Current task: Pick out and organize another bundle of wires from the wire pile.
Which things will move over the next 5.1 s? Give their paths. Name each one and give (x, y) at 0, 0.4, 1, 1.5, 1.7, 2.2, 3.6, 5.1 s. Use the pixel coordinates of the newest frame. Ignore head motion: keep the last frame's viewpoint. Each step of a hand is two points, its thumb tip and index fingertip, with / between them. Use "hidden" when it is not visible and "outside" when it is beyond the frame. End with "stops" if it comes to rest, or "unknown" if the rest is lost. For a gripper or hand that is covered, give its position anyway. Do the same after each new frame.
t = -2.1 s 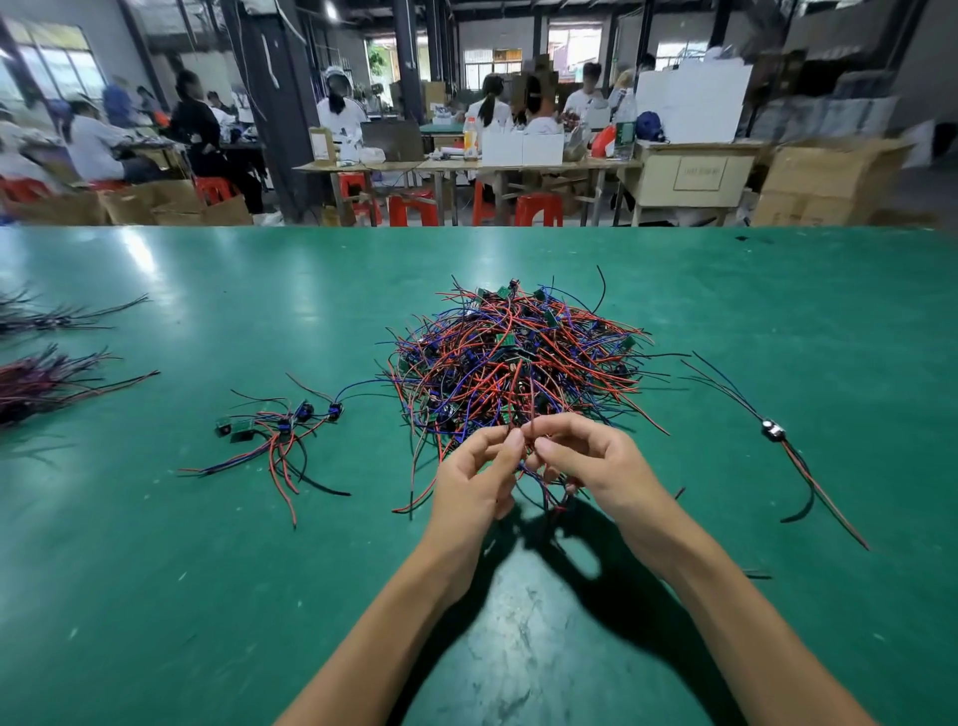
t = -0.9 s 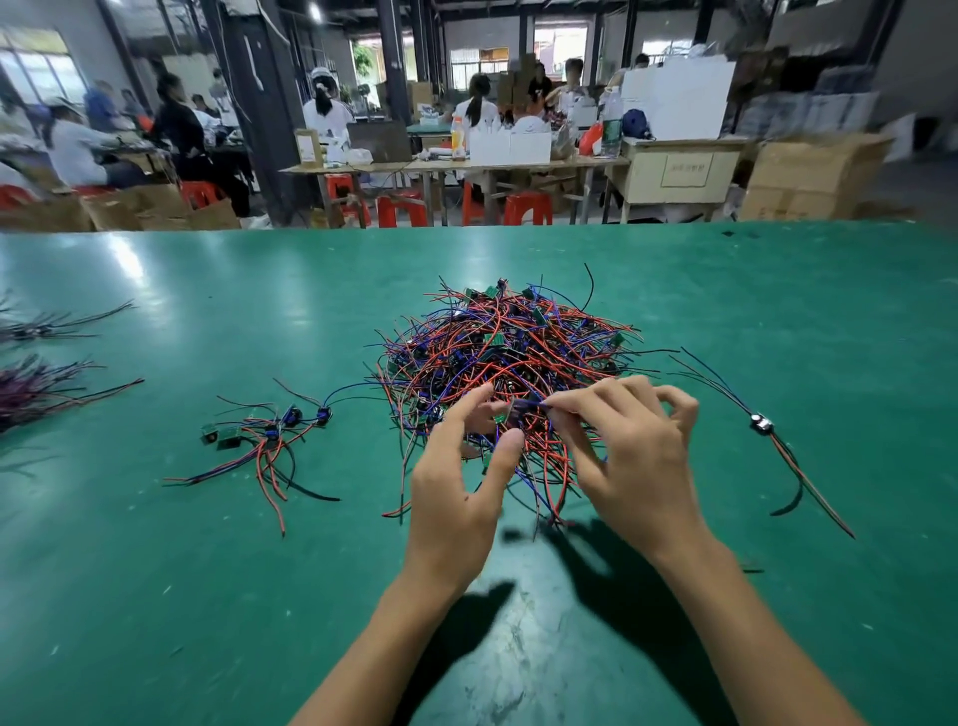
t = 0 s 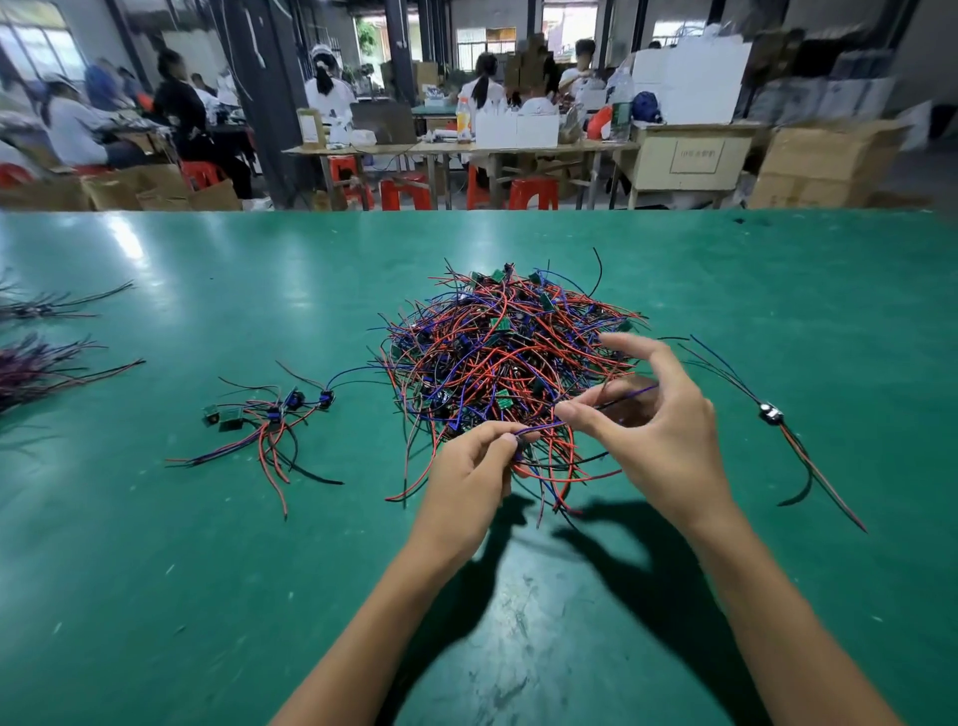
small circuit board with red, black and blue wires: (518, 439) (512, 441) (539, 452) (545, 465) (542, 463) (548, 471) (541, 474) (489, 429)
left hand: (505, 433)/(533, 434) (501, 435)/(528, 439) (528, 447)/(548, 441) (536, 470)/(557, 463) (540, 454)/(544, 460) (545, 455)/(556, 463) (543, 458)/(553, 494) (471, 395)/(477, 409)
right hand: (553, 407)/(601, 337) (584, 410)/(595, 361) (570, 411)/(558, 404) (562, 407)/(566, 364) (556, 416)/(564, 362) (564, 404)/(568, 394) (551, 423)/(524, 446) (480, 451)/(494, 431)

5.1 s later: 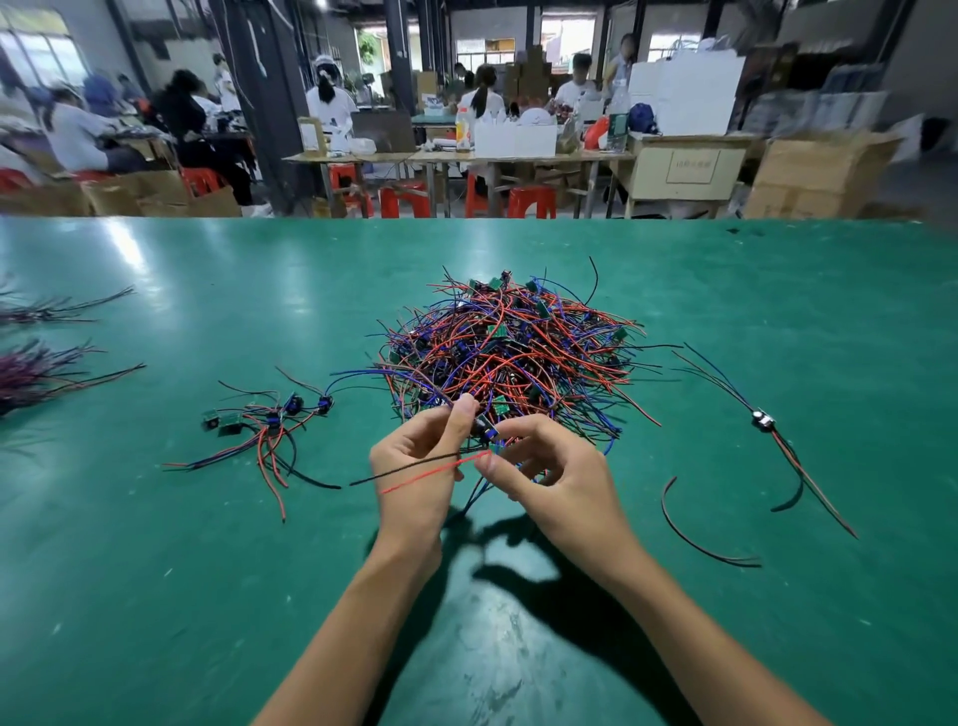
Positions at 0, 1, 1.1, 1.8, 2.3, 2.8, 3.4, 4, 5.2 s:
small circuit board with red, black and blue wires: (485, 434) (527, 447) (522, 447) (507, 460) (554, 485) (537, 443) (563, 422) (570, 421) (770, 401)
left hand: (468, 400)/(473, 415) (535, 446)/(541, 436) (533, 453)/(535, 434) (518, 454)/(530, 452) (561, 487)/(560, 495) (530, 465)/(534, 432) (512, 462)/(545, 467) (505, 450)/(521, 441) (489, 428)/(503, 423)
right hand: (477, 456)/(490, 436) (527, 424)/(528, 441) (528, 423)/(525, 428) (524, 431)/(488, 433) (620, 406)/(603, 404) (600, 385)/(568, 396) (600, 388)/(589, 382) (604, 398)/(606, 370) (756, 410)/(764, 403)

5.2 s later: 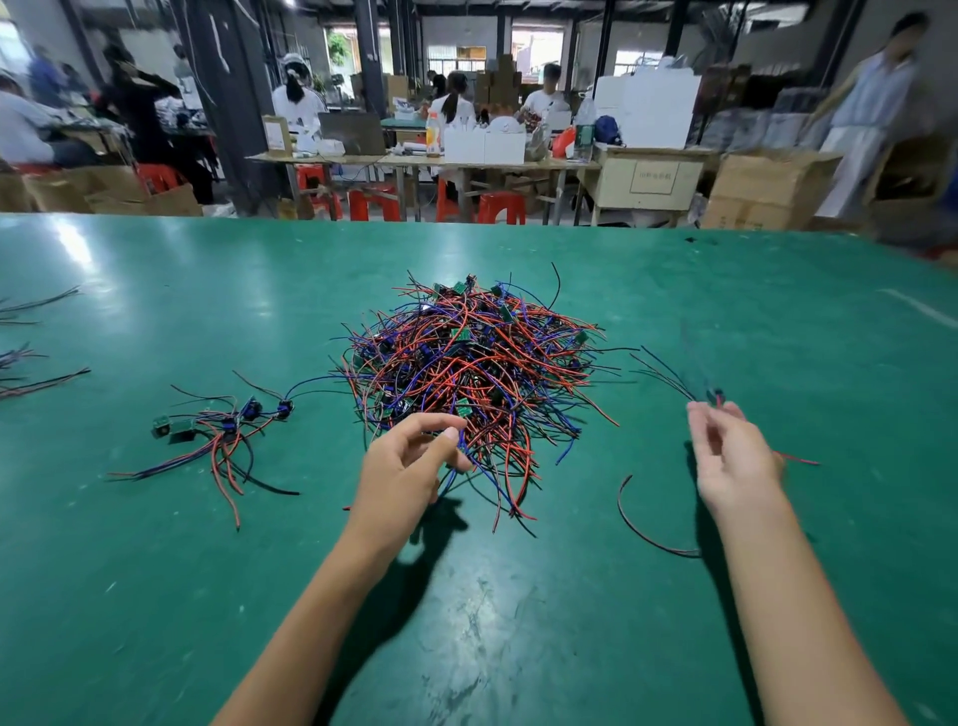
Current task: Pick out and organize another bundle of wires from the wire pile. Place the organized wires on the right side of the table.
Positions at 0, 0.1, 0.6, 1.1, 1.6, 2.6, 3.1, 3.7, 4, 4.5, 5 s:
small circuit board with red, black and blue wires: (716, 400) (712, 406) (692, 405) stops
small circuit board with red, black and blue wires: hidden hidden (459, 451) (453, 466) (454, 436) (211, 427) (169, 426) stops
small circuit board with red, black and blue wires: hidden hidden hidden (465, 476) (465, 476) (465, 476) (474, 460) (454, 430) (429, 412) (391, 428) (213, 421)
left hand: (449, 429)/(462, 424) (447, 434)/(463, 427) (441, 441)/(457, 437) (458, 464)/(454, 456) (443, 430)/(457, 424) (253, 432)/(228, 410) (489, 496)/(489, 444) (457, 445)/(468, 452) (425, 422)/(441, 423) (394, 416)/(409, 408) (222, 447)/(204, 438)
right hand: (704, 408)/(711, 402) (707, 425)/(699, 416) (583, 413)/(588, 385) (559, 413)/(559, 424) (478, 460)/(481, 423) (475, 470)/(481, 442) (484, 457)/(492, 451) (504, 429)/(496, 407) (486, 440)/(479, 441) (428, 486)/(425, 505) (504, 427)/(508, 455)

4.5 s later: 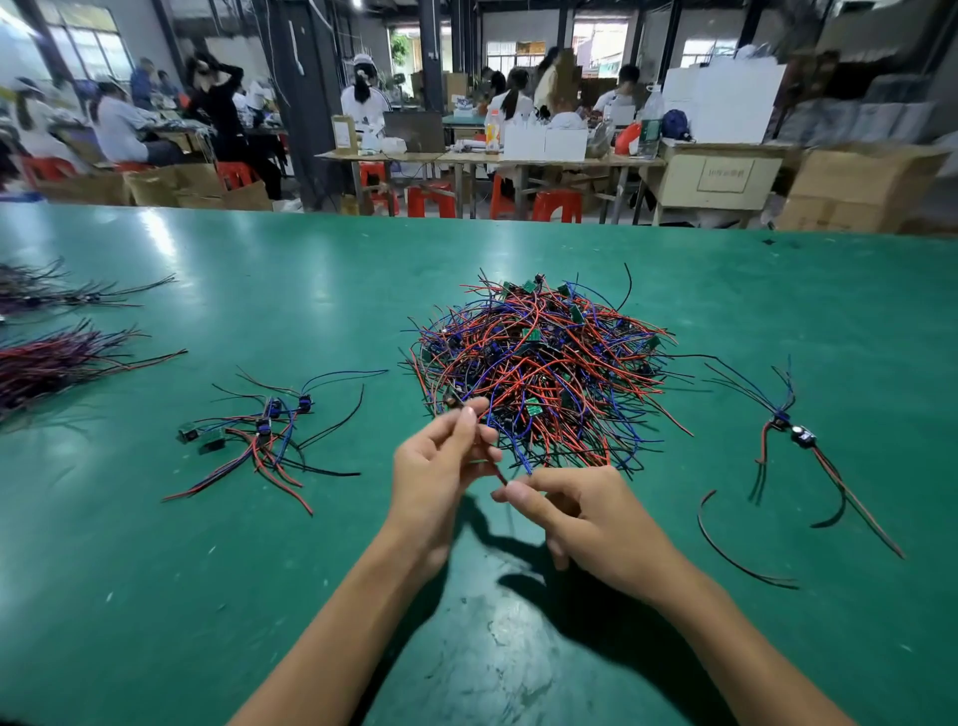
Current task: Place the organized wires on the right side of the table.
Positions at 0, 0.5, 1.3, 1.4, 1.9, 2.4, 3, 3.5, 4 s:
small circuit board with red, black and blue wires: (476, 424) (300, 405) stops
small circuit board with red, black and blue wires: hidden hidden (529, 445) (529, 445) (501, 430) (499, 426) (433, 367) (312, 423) (322, 426)
small circuit board with red, black and blue wires: hidden hidden (578, 465) (577, 457) (613, 412) (614, 407) (601, 491) (555, 517) (550, 453)
left hand: (473, 412)/(486, 405) (306, 429)/(288, 420) (513, 477)/(532, 431) (509, 469)/(522, 414) (502, 429)/(506, 428) (446, 388)/(500, 403) (430, 380)/(437, 362) (319, 436)/(303, 413) (484, 446)/(487, 452)
right hand: (508, 483)/(501, 502) (583, 430)/(582, 459) (544, 448)/(568, 477) (545, 444)/(565, 475) (625, 394)/(608, 441) (630, 393)/(613, 435) (627, 389)/(575, 410) (507, 514)/(515, 512) (544, 456)/(546, 455)

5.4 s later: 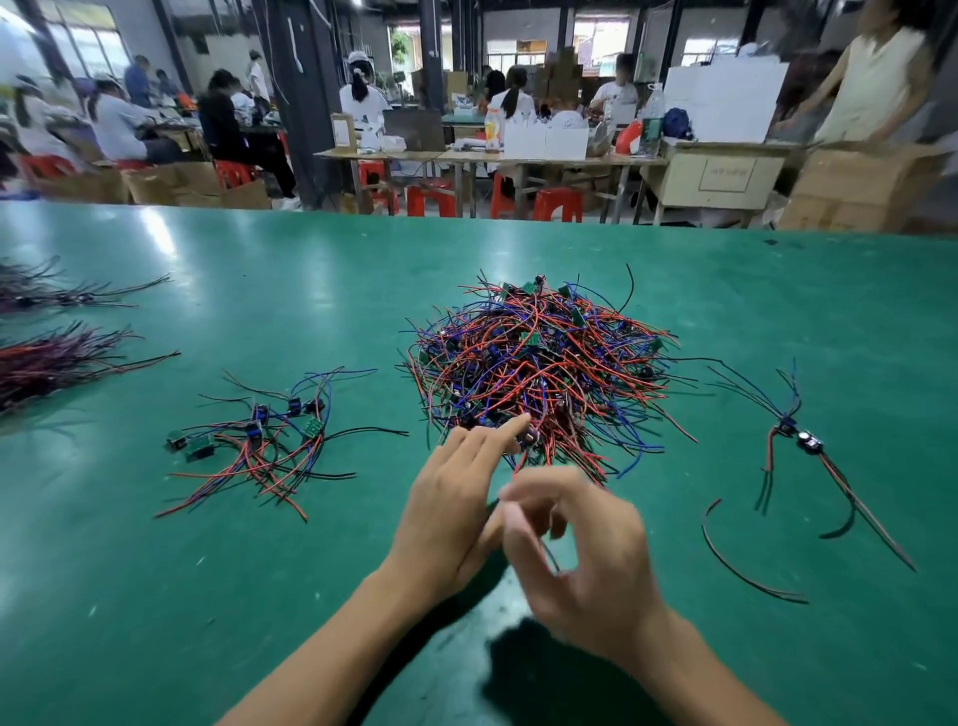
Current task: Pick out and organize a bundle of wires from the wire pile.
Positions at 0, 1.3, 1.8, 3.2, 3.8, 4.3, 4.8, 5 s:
small circuit board with red, black and blue wires: (521, 501) (526, 448) (292, 407) (252, 437) stops
loose red and black wire pair: (728, 566) (728, 566) (728, 566) (706, 525) (635, 535) (571, 541) (516, 508) (346, 397)
left hand: (522, 480)/(527, 418) (501, 453)/(499, 423) (281, 377)/(288, 353) (269, 449)/(263, 440) (509, 496)/(514, 492) (584, 527)/(562, 518) (521, 473)/(521, 473) (354, 378)/(354, 377)
right hand: (510, 500)/(510, 487) (572, 433)/(557, 426) (540, 473)/(547, 469) (689, 507)/(704, 467) (628, 510)/(637, 470) (584, 531)/(574, 503) (552, 477)/(560, 456) (594, 436)/(593, 408)

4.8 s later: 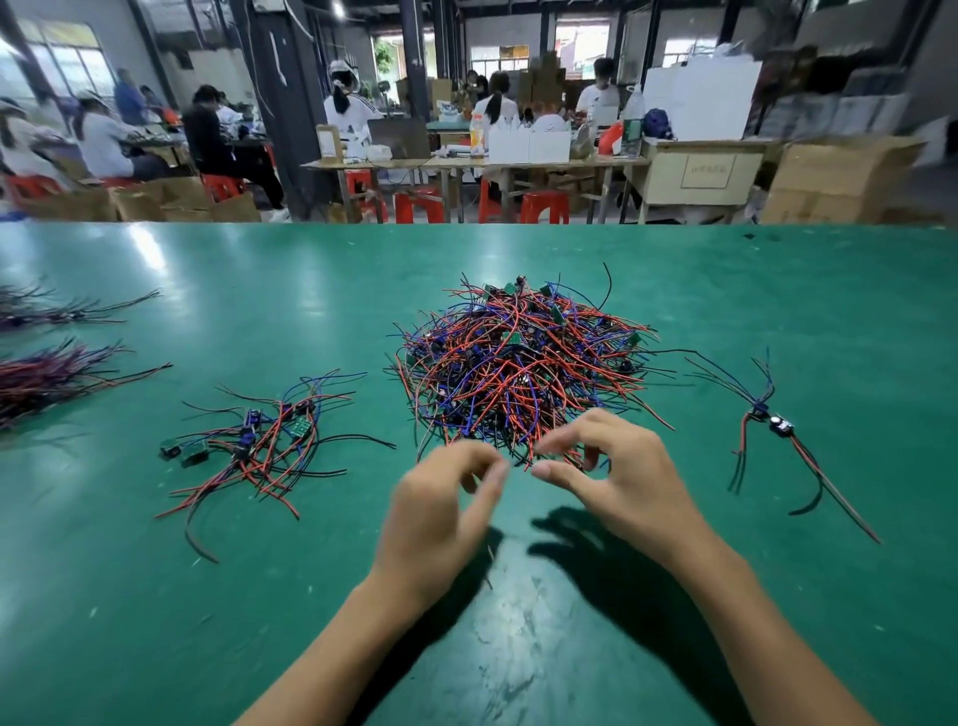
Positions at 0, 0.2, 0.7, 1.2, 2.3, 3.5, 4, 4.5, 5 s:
loose red and black wire pair: (491, 494) (330, 398) (282, 438) (282, 438) hidden hidden hidden hidden hidden
small circuit board with red, black and blue wires: hidden hidden (574, 455) (563, 436) (471, 407) (507, 442) (525, 464) (520, 495) (530, 510)
left hand: (500, 464)/(500, 464) (340, 381)/(340, 380) (354, 419)/(356, 399) (442, 453)/(436, 455) (462, 418)/(453, 410) (471, 457)/(484, 420) (537, 457)/(522, 418) (530, 473)/(538, 478) (537, 489)/(546, 496)
right hand: (529, 466)/(537, 446) (568, 426)/(568, 400) (576, 440)/(579, 456) (596, 419)/(594, 436) (664, 373)/(663, 378) (543, 431)/(531, 438) (547, 445)/(535, 424) (543, 445)/(544, 456) (541, 453)/(514, 463)

